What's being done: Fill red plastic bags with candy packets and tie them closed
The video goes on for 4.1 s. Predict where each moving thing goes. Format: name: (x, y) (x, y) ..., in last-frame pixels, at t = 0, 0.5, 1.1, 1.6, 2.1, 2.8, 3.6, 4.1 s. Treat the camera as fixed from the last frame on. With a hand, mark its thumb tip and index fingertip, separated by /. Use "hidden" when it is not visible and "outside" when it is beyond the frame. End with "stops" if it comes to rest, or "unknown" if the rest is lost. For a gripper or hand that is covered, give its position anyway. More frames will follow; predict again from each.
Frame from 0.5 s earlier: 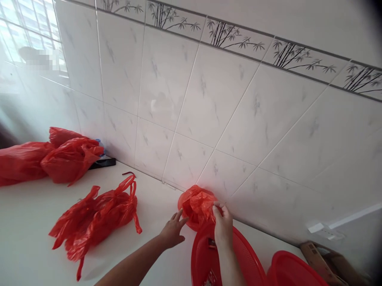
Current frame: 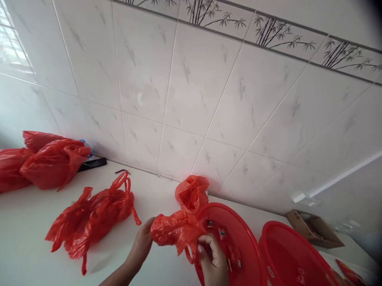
red plastic bag: (178, 230) outside outside (174, 285) outside outside outside outside
handful of candy packets: hidden (231, 266) (231, 266) (231, 266) (231, 266) (225, 266) (232, 251) (193, 278)
left hand: (161, 225)/(163, 222) (160, 284)/(170, 267) (149, 271)/(162, 259) (146, 265)/(157, 262) (157, 278)/(159, 272) (161, 262)/(158, 265) (164, 255)/(164, 251) (165, 246)/(160, 259)
right hand: (200, 242)/(197, 244) outside outside/(193, 281) unknown

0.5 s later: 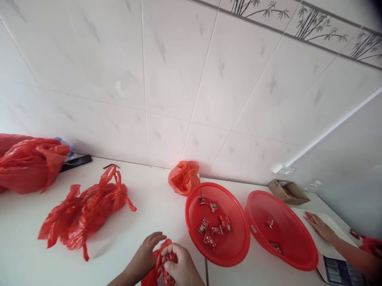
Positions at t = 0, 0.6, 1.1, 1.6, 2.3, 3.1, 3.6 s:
red plastic bag: (160, 266) (169, 256) (171, 253) (174, 265) (179, 251) (180, 253) (173, 253)
handful of candy packets: (217, 228) (217, 228) (217, 228) (217, 228) (215, 232) (220, 219) (185, 244)
left hand: (159, 255)/(167, 241) (147, 247)/(159, 236) (143, 243)/(154, 239) (154, 250)/(156, 245) (155, 237)/(153, 239) (158, 231)/(158, 228) (158, 224)/(155, 235)
right hand: (165, 267)/(162, 257) (190, 258)/(186, 245) unknown

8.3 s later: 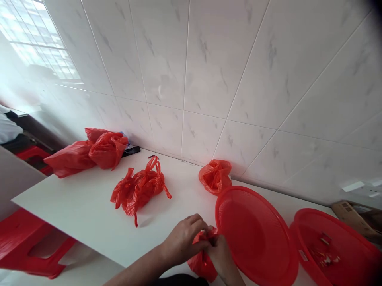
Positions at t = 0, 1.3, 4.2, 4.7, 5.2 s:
red plastic bag: (203, 256) (197, 248) (132, 193) stops
left hand: (205, 243)/(210, 239) (202, 229)/(197, 232) (184, 215)/(181, 204) stops
right hand: (201, 244)/(201, 243) (208, 233)/(204, 220) unknown

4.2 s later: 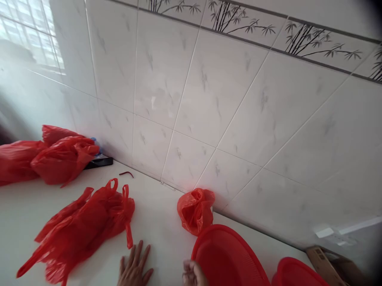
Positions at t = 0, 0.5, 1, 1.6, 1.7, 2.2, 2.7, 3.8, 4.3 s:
red plastic bag: hidden hidden hidden (219, 197) (223, 197) (200, 224) (170, 259) outside outside
left hand: (149, 267)/(148, 247) (148, 267)/(147, 248) (149, 267)/(147, 248) (149, 267)/(147, 247) (149, 266)/(147, 247) (144, 267)/(147, 247) outside/(161, 254) outside/(161, 274) outside/(147, 280)

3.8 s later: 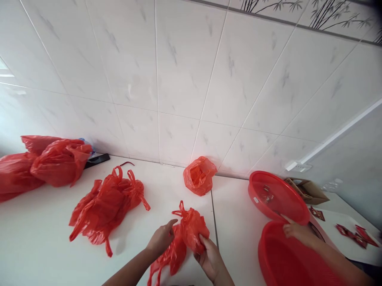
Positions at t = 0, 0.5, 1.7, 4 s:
red plastic bag: (194, 229) (207, 228) (186, 208) (205, 216)
red plastic bag: (171, 253) (168, 229) (156, 210) (156, 210)
left hand: (171, 237)/(178, 219) (163, 232)/(168, 226) (175, 201)/(174, 196) (175, 215)/(174, 213)
right hand: (200, 232)/(198, 233) (216, 234)/(215, 241) (208, 215)/(208, 217) (223, 212)/(210, 212)

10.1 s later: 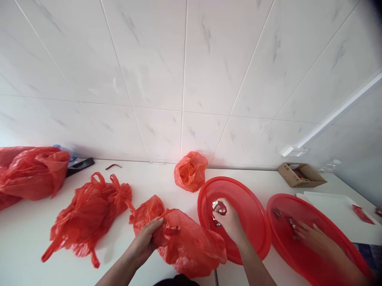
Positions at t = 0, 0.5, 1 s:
red plastic bag: (190, 245) (178, 243) (182, 247)
handful of candy packets: (218, 208) (199, 223) (174, 243)
left hand: (165, 219)/(166, 222) (160, 223)/(158, 228) (159, 220)/(156, 229)
right hand: (214, 212)/(214, 205) (195, 236)/(188, 228) (216, 248)/(217, 230)

